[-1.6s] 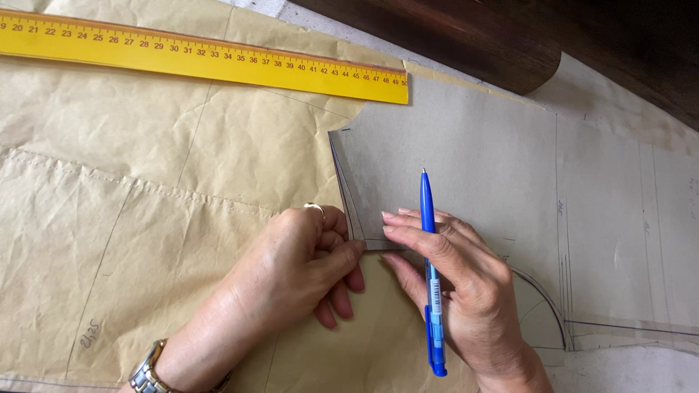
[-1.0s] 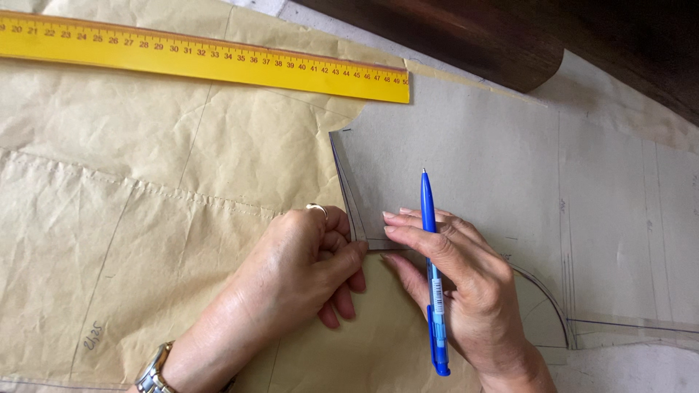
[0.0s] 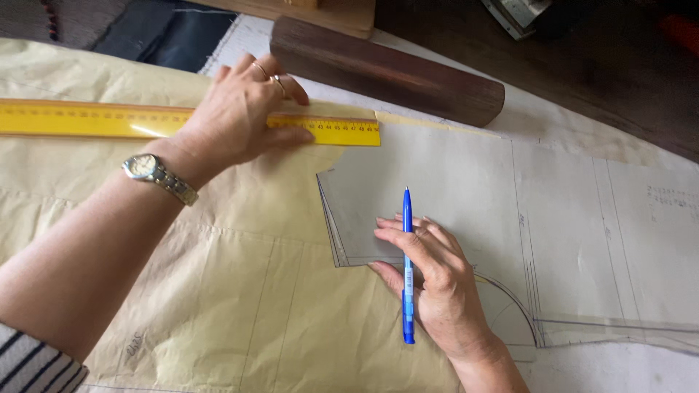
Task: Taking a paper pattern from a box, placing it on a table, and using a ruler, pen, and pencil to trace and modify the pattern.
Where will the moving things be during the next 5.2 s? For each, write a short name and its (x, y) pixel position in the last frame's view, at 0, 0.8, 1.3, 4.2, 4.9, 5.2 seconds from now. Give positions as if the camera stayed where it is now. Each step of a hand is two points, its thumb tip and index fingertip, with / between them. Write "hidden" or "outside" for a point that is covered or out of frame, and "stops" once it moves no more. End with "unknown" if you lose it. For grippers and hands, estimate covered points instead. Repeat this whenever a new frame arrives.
yellow ruler: (164, 122) (150, 169) (148, 187) (249, 113) (229, 234) (230, 248)
blue ballpoint pen: (408, 266) (409, 265) (415, 260) (493, 268) (464, 266) (464, 265)
left hand: (309, 141)/(303, 106) (295, 133)/(324, 112) (291, 161)/(297, 159) (235, 133)/(252, 133) (250, 222)/(248, 234) (259, 239)/(255, 246)
right hand: (371, 264)/(377, 234) (371, 262)/(381, 231) (375, 261)/(390, 230) (451, 248)/(433, 213) (405, 247)/(404, 234) (415, 249)/(406, 239)

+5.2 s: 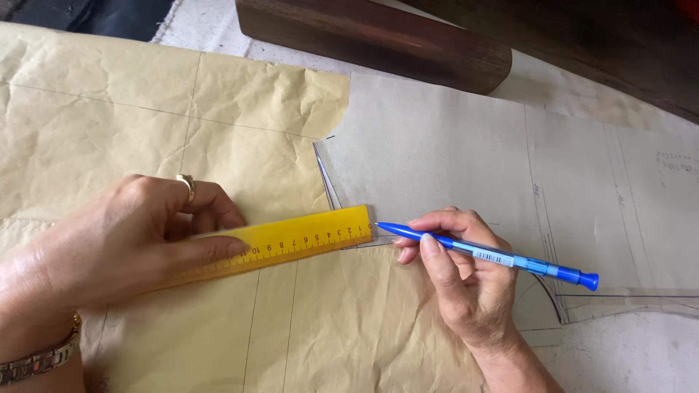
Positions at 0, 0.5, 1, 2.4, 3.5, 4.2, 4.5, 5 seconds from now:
yellow ruler: (202, 260) (202, 249) (203, 249) (204, 231) (197, 248) (200, 251) stops
left hand: (238, 243)/(234, 252) (233, 243)/(233, 244) (232, 237)/(225, 243) (229, 218)/(224, 215) (232, 240)/(231, 234) (234, 242)/(233, 242) stops
right hand: (428, 240)/(414, 228) (417, 243)/(410, 236) (419, 241)/(408, 235) (419, 244)/(407, 239) (416, 248)/(405, 240) (422, 240)/(407, 240) (418, 245)/(407, 235) (416, 248)/(405, 243)

